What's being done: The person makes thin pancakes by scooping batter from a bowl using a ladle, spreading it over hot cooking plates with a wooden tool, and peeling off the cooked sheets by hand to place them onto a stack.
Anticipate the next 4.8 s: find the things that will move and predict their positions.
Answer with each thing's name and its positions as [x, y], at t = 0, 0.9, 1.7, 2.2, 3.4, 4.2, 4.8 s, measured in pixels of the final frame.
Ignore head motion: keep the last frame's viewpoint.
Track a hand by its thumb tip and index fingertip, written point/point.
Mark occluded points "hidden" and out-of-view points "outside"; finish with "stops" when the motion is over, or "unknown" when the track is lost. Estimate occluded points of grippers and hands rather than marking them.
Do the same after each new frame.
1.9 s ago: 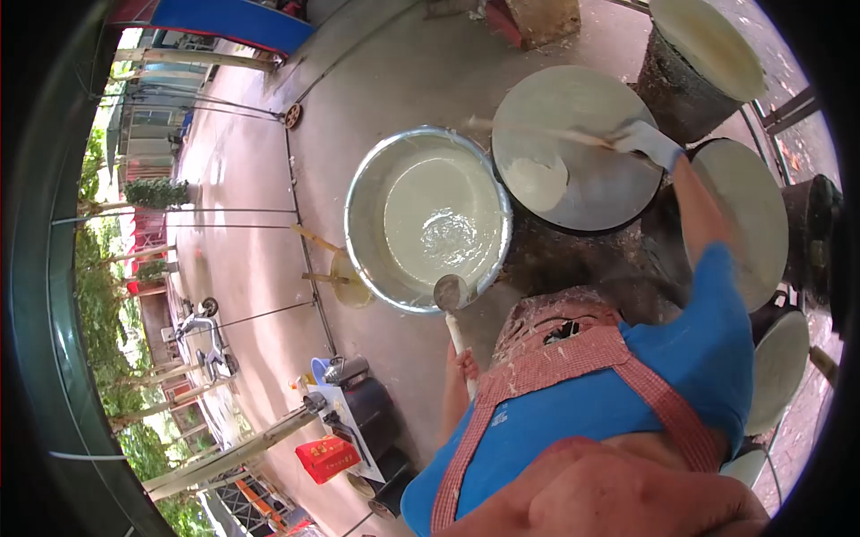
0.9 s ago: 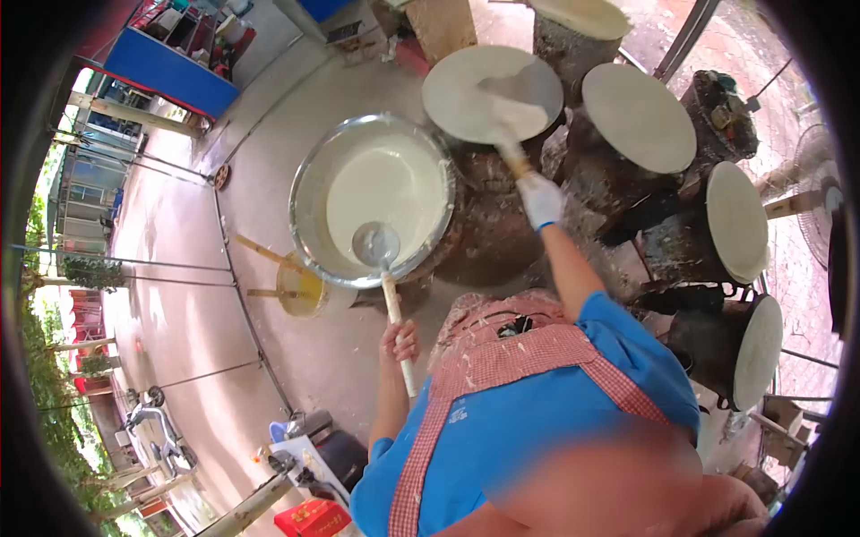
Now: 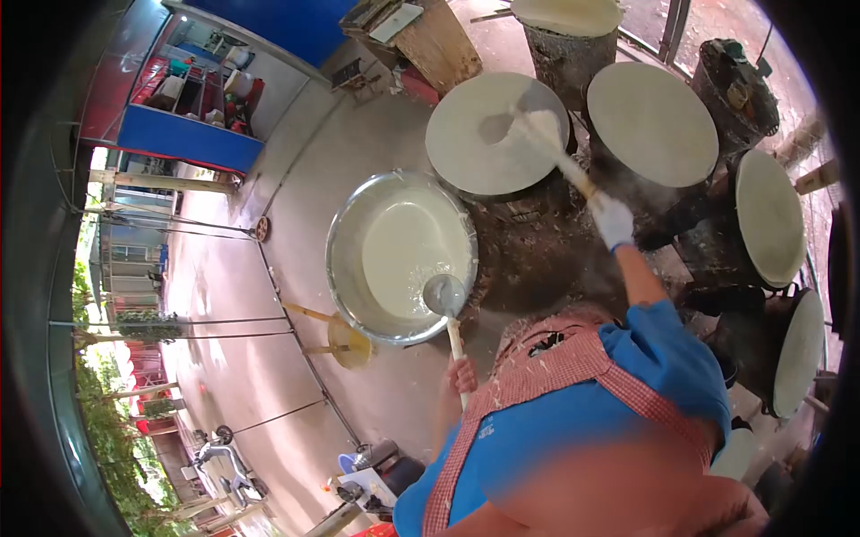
metal ladle with wooden handle: [453, 332] [449, 323] [438, 256] [487, 188] [642, 287] [570, 294] [542, 258]
long flat wooden spreader: [558, 154] [565, 121] [554, 125] [535, 186] [727, 232] [725, 42] outside
thin round pancake: [770, 217] [770, 217] [770, 217] [770, 217] [772, 219] [786, 126] outside
left hand: [460, 357]/[460, 360] [457, 343]/[454, 353] [440, 268]/[440, 280] [493, 194]/[494, 202] [628, 295]/[646, 296] [565, 306]/[575, 299] [541, 272]/[548, 262]
right hand: [588, 203]/[592, 200] [569, 165]/[567, 167] [581, 162]/[586, 158] [568, 228]/[573, 222] [753, 278]/[761, 264] unknown

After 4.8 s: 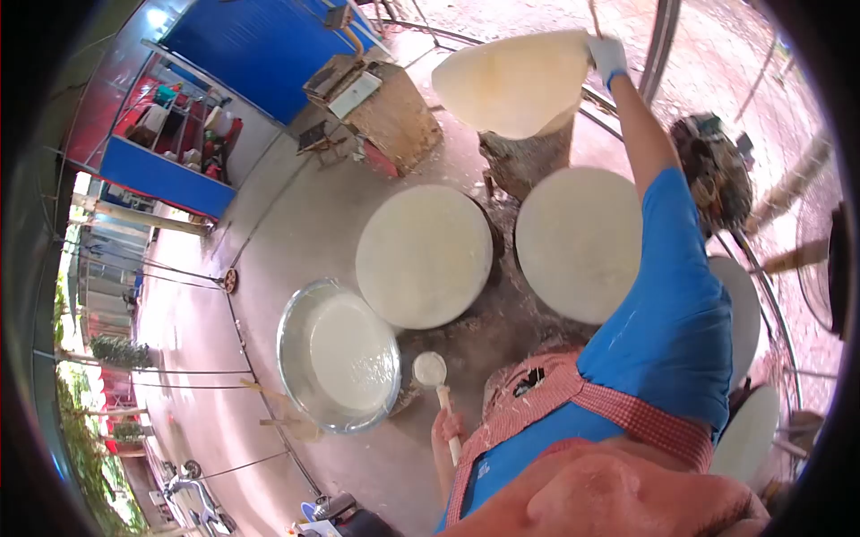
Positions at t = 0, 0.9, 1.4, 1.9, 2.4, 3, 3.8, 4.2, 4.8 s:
metal ladle with wooden handle: [443, 399] [390, 389] [361, 399] [268, 408] [221, 410] [459, 415] [730, 315] [758, 277] [638, 312]
long flat wooden spreader: [594, 16] [473, 113] [354, 375] [330, 379] [282, 368] [526, 440] [736, 394] [744, 375] [739, 371]
left hand: [442, 410]/[447, 404] [397, 406]/[398, 390] [367, 401]/[368, 400] [276, 413]/[278, 418] [236, 428]/[234, 419] [449, 415]/[459, 421] [719, 329]/[731, 310] [733, 305]/[753, 279] [611, 333]/[628, 309]
right hand: [584, 37]/[588, 51] [519, 127]/[530, 121] [370, 358]/[376, 345] [364, 391]/[367, 378] [342, 395]/[347, 386] [547, 481]/[555, 473] [709, 438]/[715, 432] [716, 406]/[718, 401] [718, 401]/[719, 395]

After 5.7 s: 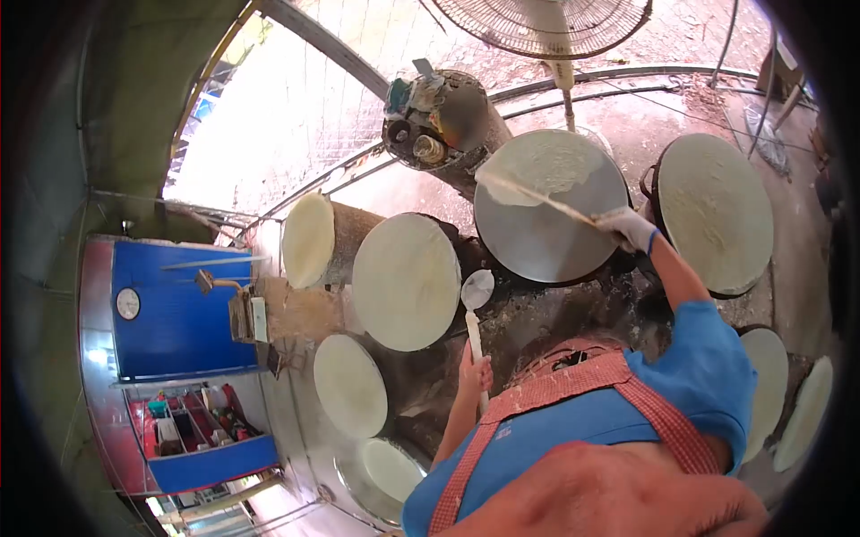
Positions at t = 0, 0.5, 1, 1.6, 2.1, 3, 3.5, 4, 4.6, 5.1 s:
metal ladle with wooden handle: [473, 329] [480, 364] [481, 385] [458, 394] [426, 419] [456, 407] [477, 393] [465, 395] [457, 371] [498, 274]
long flat wooden spreader: [548, 201] [555, 224] [569, 227] [640, 275] [582, 291] [565, 289] [614, 224] [597, 243] [597, 226] [625, 266]
left hand: [489, 360]/[471, 337] [497, 388]/[482, 370] [497, 406]/[482, 392] [461, 416]/[458, 400] [417, 449]/[429, 426] [448, 424]/[444, 434] [473, 412]/[469, 420] [463, 413]/[458, 425] [452, 383]/[455, 388] [511, 283]/[502, 280]
right hand: [606, 219]/[602, 220] [616, 222]/[611, 225] [626, 214]/[620, 212] [679, 340]/[677, 334] [585, 354]/[593, 347] [584, 315]/[588, 310] [627, 283]/[629, 273] [617, 282]/[614, 277] [621, 261]/[625, 257] [630, 298]/[636, 290]

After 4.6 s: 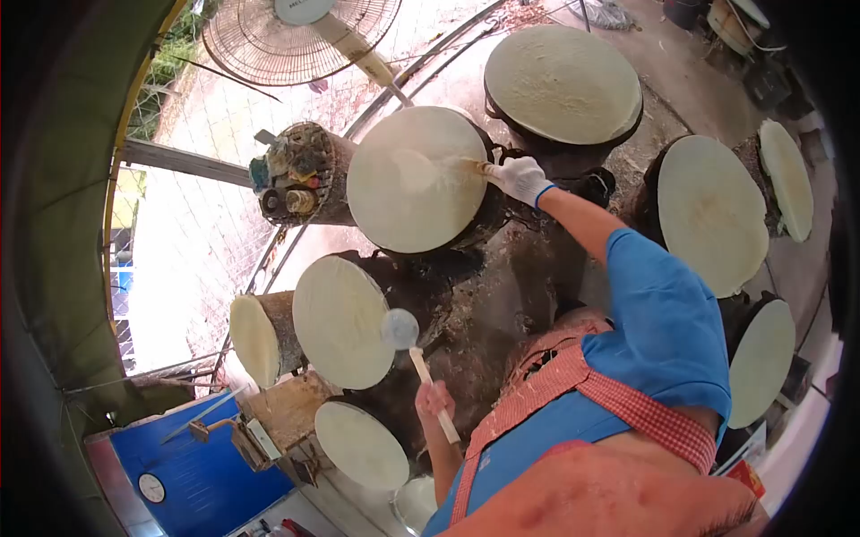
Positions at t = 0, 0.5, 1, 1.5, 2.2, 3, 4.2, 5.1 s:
metal ladle with wooden handle: [419, 365] [393, 257] [433, 297] [478, 305] [488, 302] [697, 227] [596, 280] [536, 304]
long flat wooden spreader: [454, 164] [503, 178] [491, 238] [608, 148] [645, 193] [724, 274] [708, 266] [552, 163]
left hand: [422, 379]/[426, 381] [408, 256]/[401, 260] [431, 305]/[436, 300] [473, 317]/[488, 306] [480, 314]/[488, 320] [702, 228]/[694, 236] [585, 289]/[599, 286] [532, 314]/[537, 312]
right hand: [495, 176]/[498, 171] [528, 200]/[528, 191] [534, 263]/[534, 254] [636, 199]/[640, 186] [662, 265]/[673, 255] [713, 335]/[716, 323] [704, 329]/[710, 322] [620, 206]/[630, 200]

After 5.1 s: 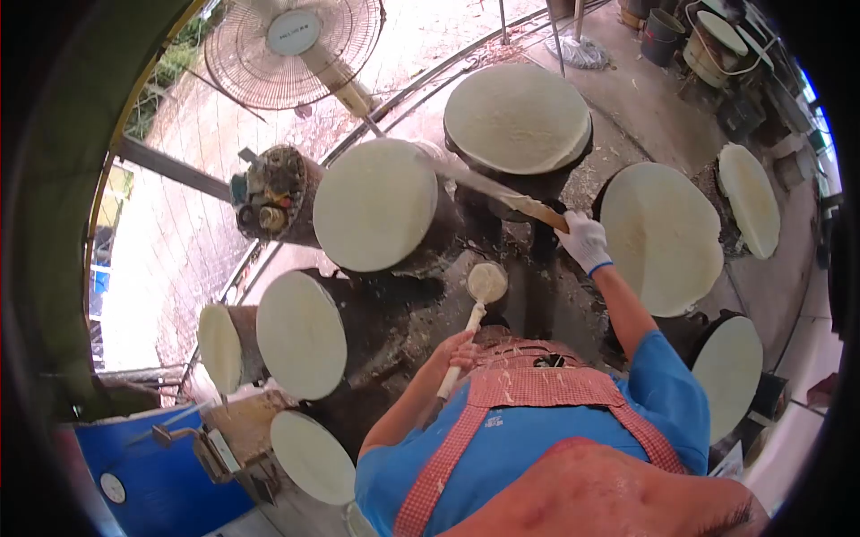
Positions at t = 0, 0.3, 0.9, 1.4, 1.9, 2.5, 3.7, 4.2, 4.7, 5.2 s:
metal ladle with wooden handle: [474, 320] [452, 289] [453, 262] [481, 261] [541, 269] [517, 293] [452, 522] outside outside [399, 421]
long flat wooden spreader: [494, 191] [448, 170] [461, 25] [706, 39] [794, 253] [761, 177] [407, 523] outside [379, 536] [456, 383]
thin round pancake: [516, 118] [516, 115] [519, 80] [642, 45] [753, 200] stops
left hand: [470, 328]/[475, 328] [446, 299]/[448, 305] [448, 274]/[451, 272] [473, 272]/[462, 284] [528, 282]/[542, 282] [500, 308]/[511, 315] [456, 518]/[458, 518] outside outside [394, 424]/[400, 428]
right hand: [559, 229]/[569, 223] [506, 176]/[511, 161] [521, 45]/[529, 45] [697, 55]/[698, 60] [770, 243]/[767, 247] [748, 222]/[751, 232] [405, 511]/[401, 504] outside [398, 520]/[398, 511] [519, 382]/[519, 368]

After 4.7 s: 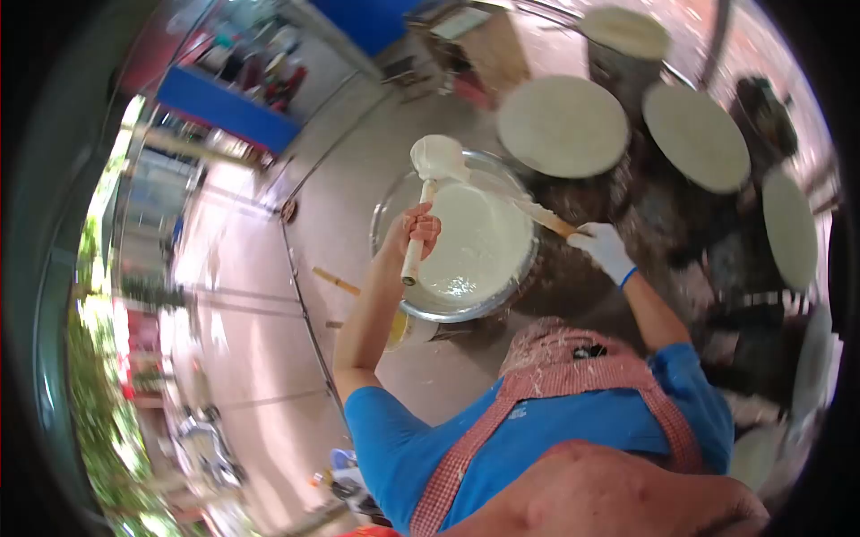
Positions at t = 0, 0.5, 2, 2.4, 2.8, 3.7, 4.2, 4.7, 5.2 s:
metal ladle with wooden handle: [426, 199] [720, 257] [817, 292] [815, 288] [814, 292] [800, 268] [792, 267] [781, 244] [789, 235]
long flat wooden spreader: [524, 205] [724, 312] hidden [820, 373] hidden [810, 366] [806, 377] [780, 411] [795, 362]
left hand: [424, 203]/[428, 200] [716, 251]/[717, 260] [808, 291]/[817, 288] [805, 285]/[814, 282] [802, 292]/[811, 284] [794, 282]/[795, 261] [789, 281]/[787, 262] [775, 252]/[775, 241] [779, 228]/[781, 230]
right hand: [574, 237]/[576, 235] [720, 373]/[720, 370] [805, 400]/[803, 405] [808, 381]/[806, 380] [812, 402]/[809, 398] [799, 410]/[798, 405] [798, 423]/[796, 416] [754, 473]/[752, 472] [777, 369]/[775, 375]

